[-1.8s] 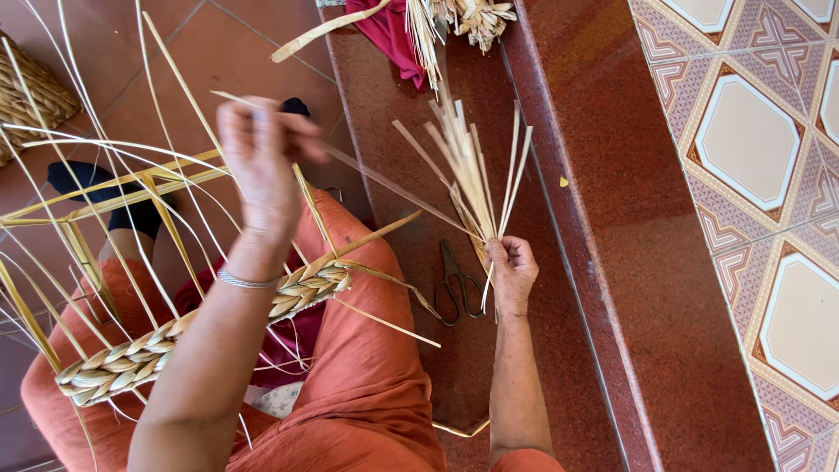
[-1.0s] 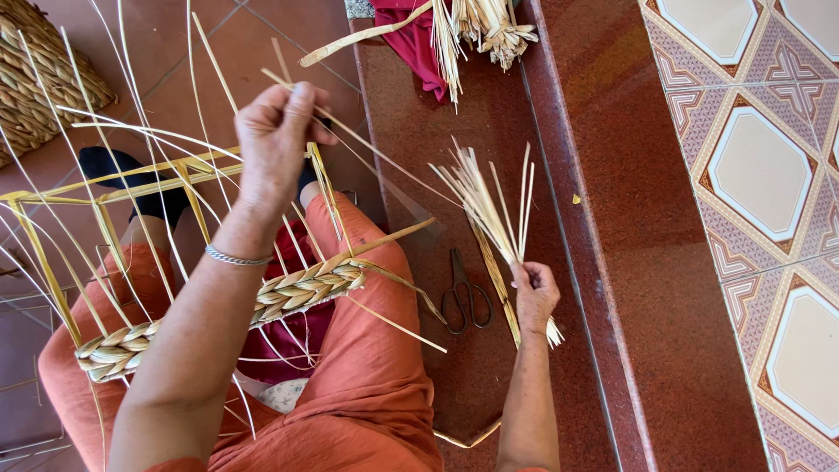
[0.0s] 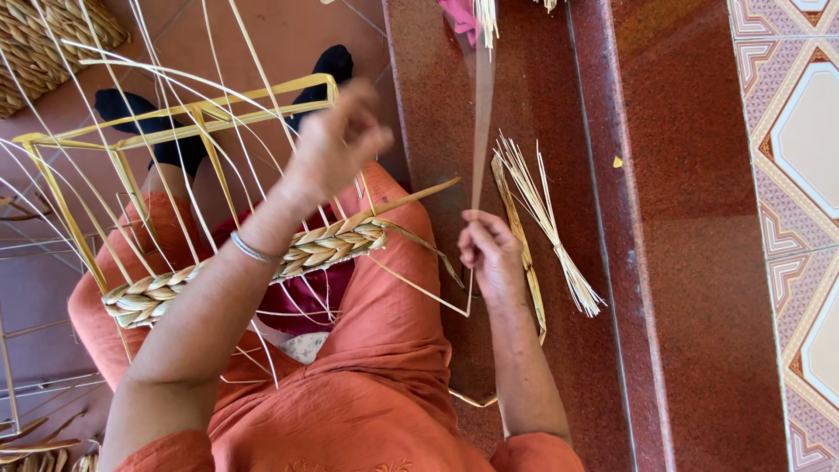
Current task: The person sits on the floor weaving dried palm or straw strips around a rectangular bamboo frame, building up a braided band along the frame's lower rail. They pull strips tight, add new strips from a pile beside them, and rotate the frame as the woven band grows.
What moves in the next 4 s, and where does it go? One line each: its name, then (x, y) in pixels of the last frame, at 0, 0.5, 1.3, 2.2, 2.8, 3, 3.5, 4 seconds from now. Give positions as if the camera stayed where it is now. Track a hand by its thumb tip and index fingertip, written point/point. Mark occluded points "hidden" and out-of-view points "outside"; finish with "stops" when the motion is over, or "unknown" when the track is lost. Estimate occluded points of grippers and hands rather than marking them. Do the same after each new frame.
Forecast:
rectangular basket frame with braided band: (210, 203) (223, 206) (208, 199) (214, 199) (217, 200) (213, 199) (219, 202) (227, 184)
few thin pale sticks: (477, 190) (550, 223) (394, 262) (383, 221) (381, 201) (381, 200) (384, 203) hidden
left hand: (386, 137)/(374, 104) (431, 247)/(426, 239) (408, 192)/(405, 187) (354, 222)/(358, 211) (352, 191)/(343, 163) (366, 178)/(351, 145) (355, 219)/(357, 192) (225, 219)/(212, 216)
right hand: (472, 226)/(464, 219) (537, 247)/(538, 238) (384, 243)/(381, 229) (387, 198)/(388, 204) (381, 180)/(366, 177) (372, 180)/(368, 163) (374, 187)/(378, 170) (390, 179)/(389, 170)

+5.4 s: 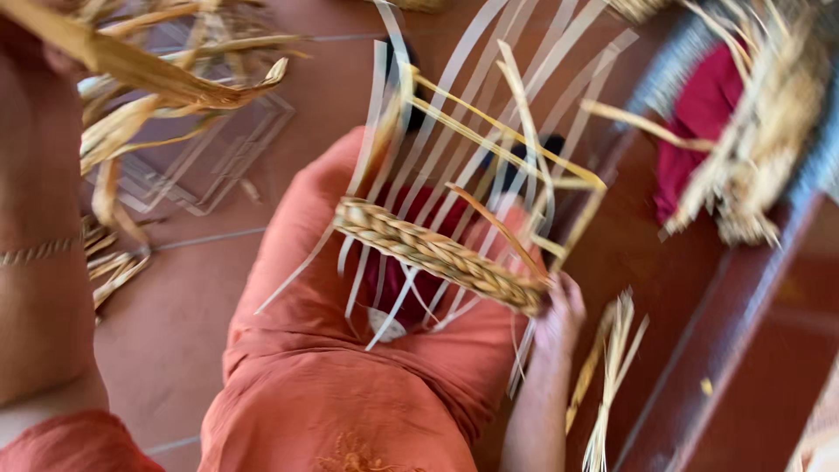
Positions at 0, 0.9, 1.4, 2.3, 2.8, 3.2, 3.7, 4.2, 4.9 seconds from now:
rectangular basket frame with braided band: (472, 197) (436, 206) (439, 207) (448, 214) (442, 213) (439, 208) (448, 213) (441, 214) (450, 214)
long flat dried straw strip: hidden (497, 187) (456, 191) (516, 291) (551, 318) (548, 316) (520, 292) (560, 328) (473, 232)
right hand: (555, 273)/(559, 265) (534, 277)/(529, 264) (521, 267)/(515, 255) (639, 419)/(644, 417) outside/(724, 471) (718, 457)/(733, 467) (554, 321)/(531, 308) (573, 333)/(570, 330) (532, 290)/(539, 274)

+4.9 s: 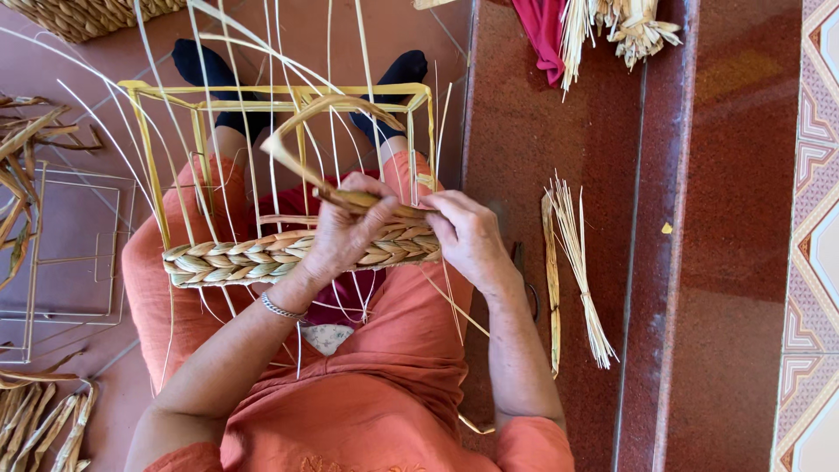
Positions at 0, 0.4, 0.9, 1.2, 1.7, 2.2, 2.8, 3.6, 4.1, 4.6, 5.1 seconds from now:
long flat dried straw strip: (328, 191) (371, 135) (392, 156) (383, 155) (389, 177) (370, 197) (280, 280) (246, 207) (251, 205) (229, 235) (228, 272)
left hand: (396, 205)/(394, 198) (397, 207)/(394, 195) (359, 196)/(381, 218) (392, 236)/(400, 203) (376, 217)/(394, 189) (376, 238)/(363, 232) (200, 310)/(204, 293) (334, 246)/(338, 233) (363, 209)/(361, 198) (374, 214)/(383, 220) (335, 239)/(335, 225)
right hand: (420, 217)/(415, 197) (423, 215)/(425, 203) (418, 211)/(424, 204) (417, 219)/(406, 212) (409, 224)/(418, 222) (420, 219)/(426, 216) (418, 210)/(430, 209) (412, 215)/(400, 201) (409, 218)/(407, 211) (405, 212)/(402, 202) (395, 221)/(399, 216)

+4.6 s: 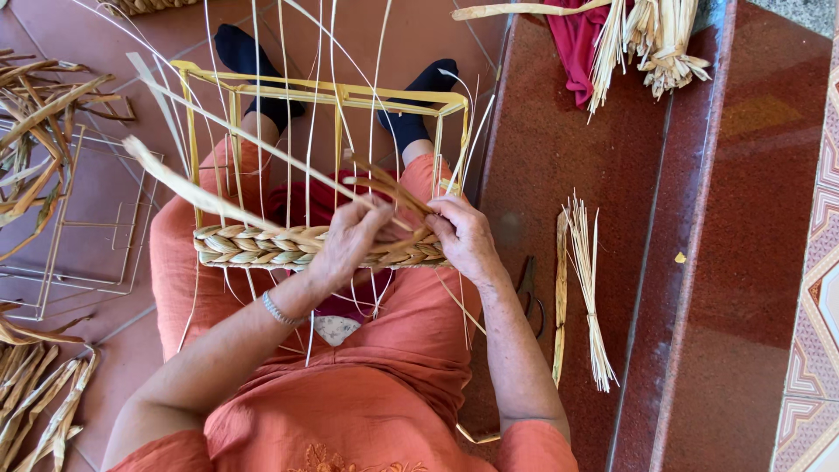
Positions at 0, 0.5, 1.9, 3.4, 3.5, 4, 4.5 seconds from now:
long flat dried straw strip: (256, 220) (250, 256) (296, 171) (270, 219) (267, 220) (262, 225) (249, 253)
left hand: (396, 216)/(404, 222) (356, 235)/(358, 222) (396, 212)/(395, 204) (349, 256)/(338, 245) (339, 245)/(341, 239) (370, 196)/(368, 193) (355, 233)/(367, 226)
right hand: (426, 217)/(425, 207) (416, 224)/(420, 220) (417, 222)/(419, 214) (395, 215)/(383, 205) (392, 226)/(384, 209) (394, 222)/(397, 214) (383, 217)/(384, 208)

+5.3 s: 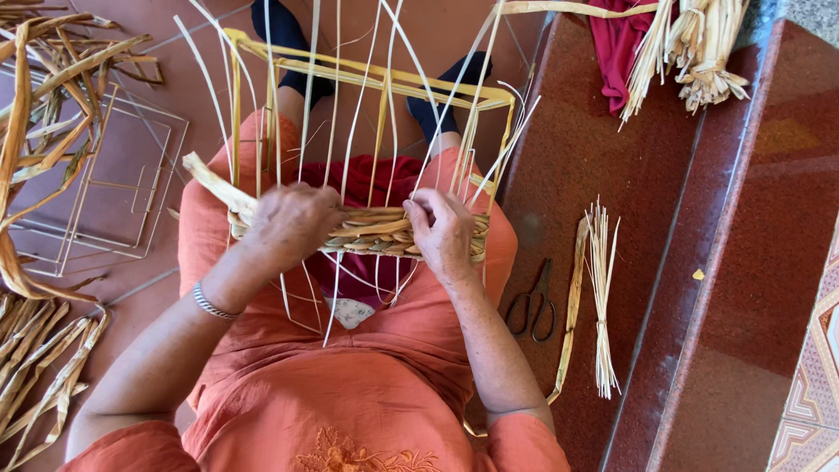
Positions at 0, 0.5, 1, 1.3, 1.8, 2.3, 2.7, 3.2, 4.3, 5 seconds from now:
long flat dried straw strip: (262, 212) (254, 184) (306, 127) (308, 129) (253, 222) (280, 221) (287, 222) (264, 217) (272, 206) (266, 216)
left hand: (346, 215)/(325, 210) (297, 197)/(295, 186) (391, 203)/(383, 190) (375, 174)/(382, 175) (331, 204)/(307, 134) (283, 205)/(278, 197) (296, 229)/(284, 208) (275, 219)/(256, 206) (315, 200)/(318, 193) (368, 205)/(370, 198)
right hand: (405, 203)/(415, 194) (393, 229)/(393, 211) (403, 211)/(406, 201) (404, 208)/(404, 199) (392, 215)/(390, 210) (488, 203)/(494, 193) (450, 223)/(459, 214) (390, 194)/(401, 186) (392, 185)/(400, 179) (392, 205)/(401, 182)

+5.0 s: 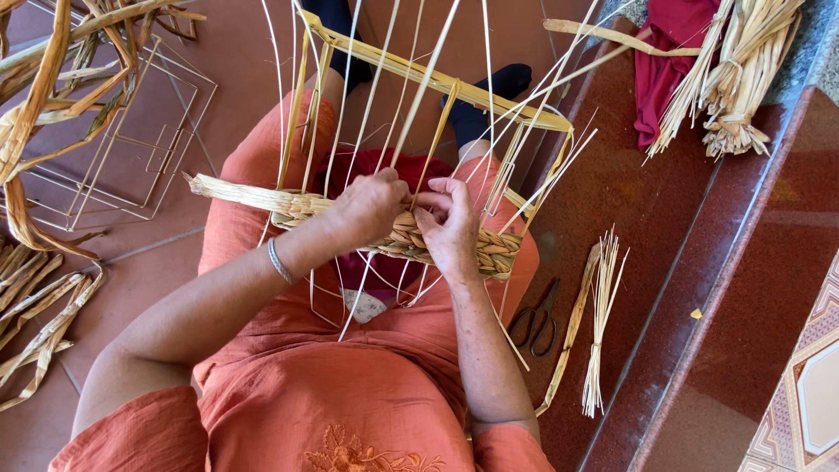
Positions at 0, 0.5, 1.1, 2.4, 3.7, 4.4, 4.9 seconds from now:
rectangular basket frame with braided band: (417, 157) (406, 166) (412, 169) (457, 140) (422, 153) stops
long flat dried straw strip: (295, 203) (286, 217) (297, 213) (322, 204) (259, 218) (278, 223) (272, 216)
long curved dried straw strip: hidden hidden hidden outside (148, 160) (198, 137) (210, 142)
left hand: (399, 207)/(402, 200) (369, 220)/(370, 220) (318, 232)/(315, 206) (49, 73)/outside (348, 227)/(354, 215) (385, 217)/(389, 202) (342, 244)/(352, 228)
right hand: (421, 210)/(434, 189) (511, 242)/(509, 239) (502, 244)/(509, 227) (538, 216)/(541, 208) (396, 231)/(393, 221) (421, 199)/(424, 194) (414, 204)/(403, 194)

